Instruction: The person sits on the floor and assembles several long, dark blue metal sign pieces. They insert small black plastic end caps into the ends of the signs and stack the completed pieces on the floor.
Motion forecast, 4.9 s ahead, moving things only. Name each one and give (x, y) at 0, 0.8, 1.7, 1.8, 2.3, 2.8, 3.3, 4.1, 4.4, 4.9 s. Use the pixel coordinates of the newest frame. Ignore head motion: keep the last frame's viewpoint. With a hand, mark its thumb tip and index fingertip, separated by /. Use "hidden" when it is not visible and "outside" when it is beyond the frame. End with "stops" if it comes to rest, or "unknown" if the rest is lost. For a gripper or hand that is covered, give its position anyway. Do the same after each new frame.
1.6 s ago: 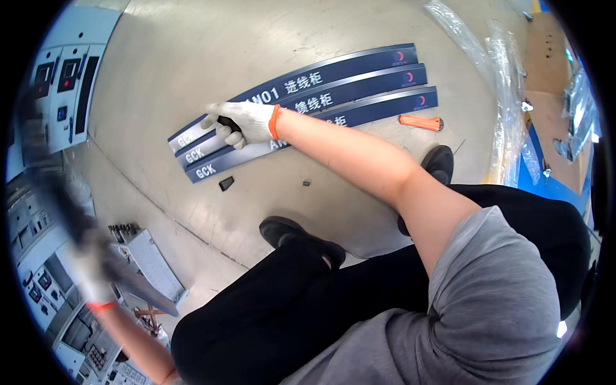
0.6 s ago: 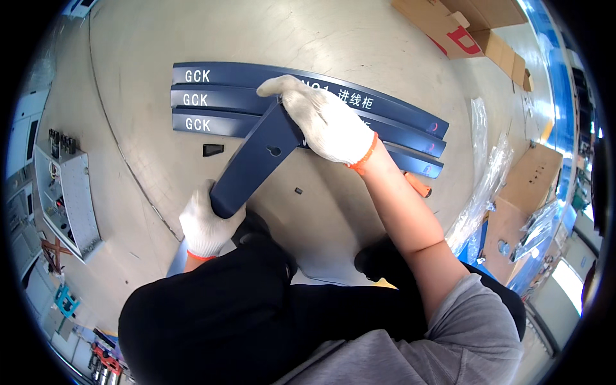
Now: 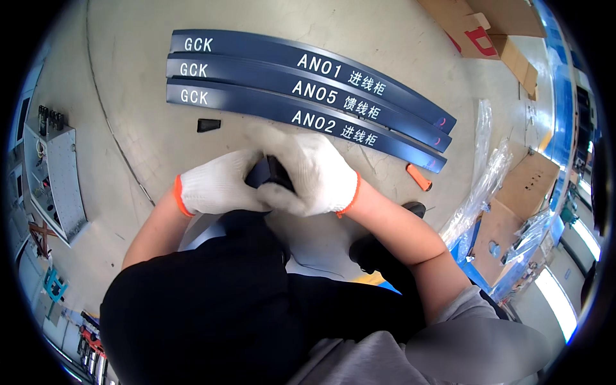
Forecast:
long dark blue metal sign with keyhole slots: (258, 175) (275, 200) (279, 208) (278, 209) (273, 204) (246, 159) (239, 155) (215, 169) stops
small black plastic end cap: (278, 171) (294, 195) hidden hidden hidden (275, 180) stops
small black plastic end cap: (209, 125) (209, 125) (209, 125) (201, 127) (242, 142) (275, 122) (250, 143) (236, 155) (232, 158) (227, 157)
left hand: (271, 202)/(285, 171) (278, 217)/(282, 204) (277, 226)/(284, 205) (278, 229)/(284, 207) (270, 225)/(278, 201) (253, 180)/(257, 159) (255, 173)/(247, 138) (229, 187)/(236, 143) (229, 185)/(233, 142) (233, 184)/(234, 160)
right hand: (268, 186)/(250, 129) (288, 212)/(257, 167) (231, 147)/(226, 132) (221, 146)/(214, 132) (248, 147)/(246, 136) (258, 137)/(254, 117) (266, 159)/(233, 124) (245, 171)/(215, 138) (244, 178)/(213, 131) (255, 167)/(211, 136)

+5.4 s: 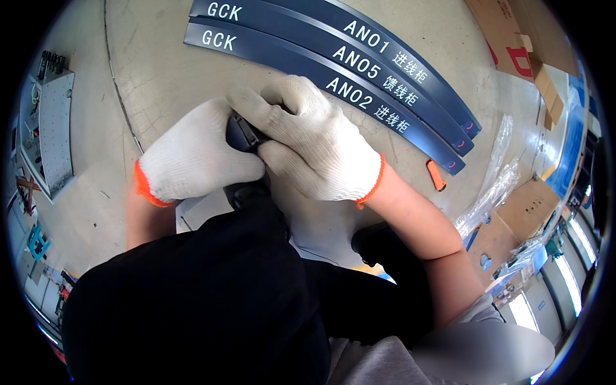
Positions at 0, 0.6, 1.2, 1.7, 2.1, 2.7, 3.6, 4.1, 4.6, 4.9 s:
long dark blue metal sign with keyhole slots: (236, 138) (256, 136) (263, 177) (278, 166) (281, 141) (274, 124) (265, 171) (248, 169) (256, 171) (254, 171)
small black plastic end cap: (248, 132) (269, 131) (267, 131) (280, 100) (297, 91) (283, 95) (287, 150) (275, 140) (283, 147) (285, 145)
left hand: (259, 159)/(263, 139) (279, 158)/(289, 116) (288, 157)/(297, 128) (297, 191)/(292, 171) (291, 162)/(266, 121) (291, 143)/(263, 108) (266, 191)/(296, 140) (243, 194)/(294, 137) (243, 200)/(300, 147) (241, 200)/(302, 146)
right hand: (273, 142)/(235, 100) (277, 142)/(250, 107) (275, 130)/(265, 121) (290, 100)/(280, 108) (310, 77)/(287, 93) (298, 95)/(284, 84) (315, 147)/(295, 147) (305, 145)/(293, 128) (316, 146)/(316, 134) (317, 141)/(316, 125)

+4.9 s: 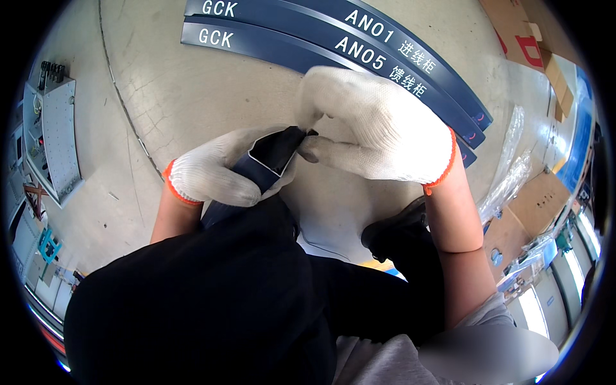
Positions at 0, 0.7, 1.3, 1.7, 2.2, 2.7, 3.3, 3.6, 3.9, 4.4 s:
long dark blue metal sign with keyhole slots: (253, 173) (247, 179) (251, 186) (250, 187) (252, 185) (245, 185) (226, 183) (252, 202) (262, 199) (269, 196)
small black plastic end cap: (281, 146) (282, 159) (294, 158) (287, 179) (284, 179) (275, 180) (254, 176) (262, 169) stops
left hand: (239, 204)/(304, 144) (237, 214)/(306, 150) (229, 215)/(304, 168) (243, 224)/(309, 170) (272, 223)/(297, 183) (280, 210)/(279, 191) (258, 203)/(273, 163) (264, 194)/(285, 176) (256, 189)/(288, 174) (266, 192)/(289, 178)
right hand: (316, 139)/(315, 123) (321, 159)/(327, 143) (321, 183)/(311, 154) (322, 194)/(293, 158) (315, 205)/(292, 167) (290, 208)/(292, 179) (261, 209)/(271, 173) (291, 181)/(277, 163) (300, 172)/(279, 157) (301, 178)/(292, 163)

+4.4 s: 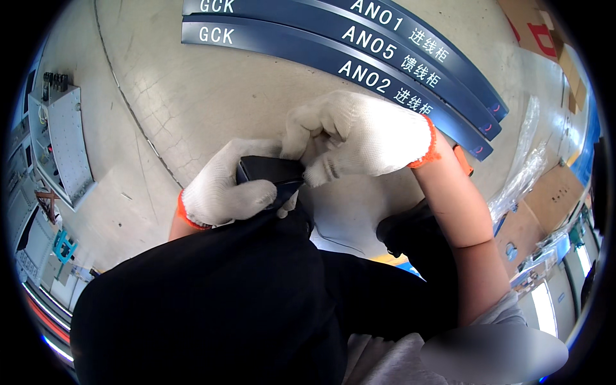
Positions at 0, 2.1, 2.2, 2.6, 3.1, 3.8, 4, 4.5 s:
small black plastic end cap: (272, 169) hidden hidden hidden (504, 20) (471, 34) (474, 44) (509, 54)

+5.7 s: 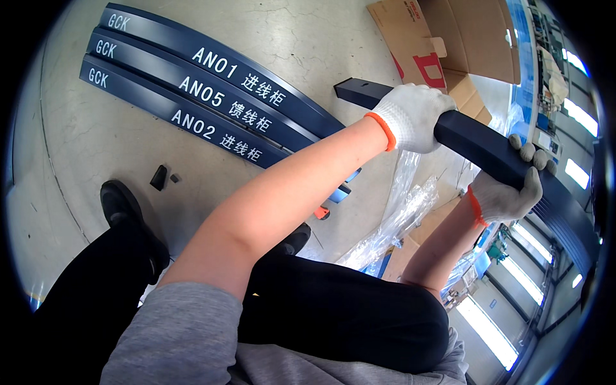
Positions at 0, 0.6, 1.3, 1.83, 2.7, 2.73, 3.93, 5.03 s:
long dark blue metal sign with keyhole slots: (481, 146) (486, 134) (489, 144) (484, 162) (503, 246) (503, 252) (474, 318) (516, 238)
small black plastic end cap: (340, 88) (343, 89) hidden hidden (440, 233) (440, 238) hidden (426, 119)
left hand: (440, 135)/(448, 112) (340, 99)/(341, 73) (337, 93)/(336, 82) (340, 97)/(338, 78) (449, 217)/(469, 166) (451, 218)/(470, 174) (404, 240)/(407, 273) (310, 161)/(324, 180)
right hand: (530, 176)/(549, 166) (536, 156)/(556, 143) (521, 148)/(533, 145) (513, 171)/(523, 171) (524, 270)/(529, 254) (524, 274)/(530, 257) (522, 336)/(535, 322) (535, 332)/(548, 321)

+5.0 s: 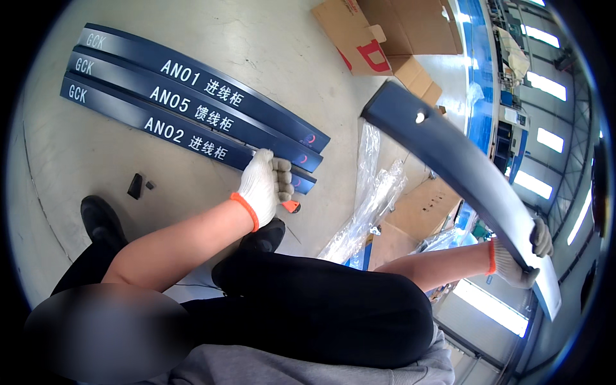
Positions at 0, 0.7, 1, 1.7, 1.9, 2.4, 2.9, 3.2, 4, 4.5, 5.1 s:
long dark blue metal sign with keyhole slots: (486, 188) (449, 113) (472, 137) (459, 102) (462, 117) (460, 159) (515, 209) (476, 113) (455, 202) (453, 235) (450, 221)
small black plastic end cap: (373, 98) (319, 73) (350, 55) (310, 88) (312, 92) (319, 129) (385, 156) (317, 94) (357, 178) (409, 231) (413, 203)
left hand: (270, 151)/(286, 166) (258, 156)/(266, 168) (267, 151)/(276, 164) (282, 162)/(289, 175) (287, 159)/(296, 174) (359, 146)/(375, 156) (414, 198)/(415, 214) (362, 210)/(360, 232) (346, 155)/(366, 150) (381, 233)/(398, 235) (377, 234)/(394, 232)
right hand: (536, 270)/(547, 257) (469, 110)/(479, 110) (522, 170)/(517, 163) (426, 83)/(438, 79) (427, 91)/(441, 82) (518, 197)/(527, 170) (574, 257)/(583, 242) (506, 131)/(520, 129) (496, 226)/(500, 213) (483, 241)/(481, 231) (481, 237)/(481, 221)

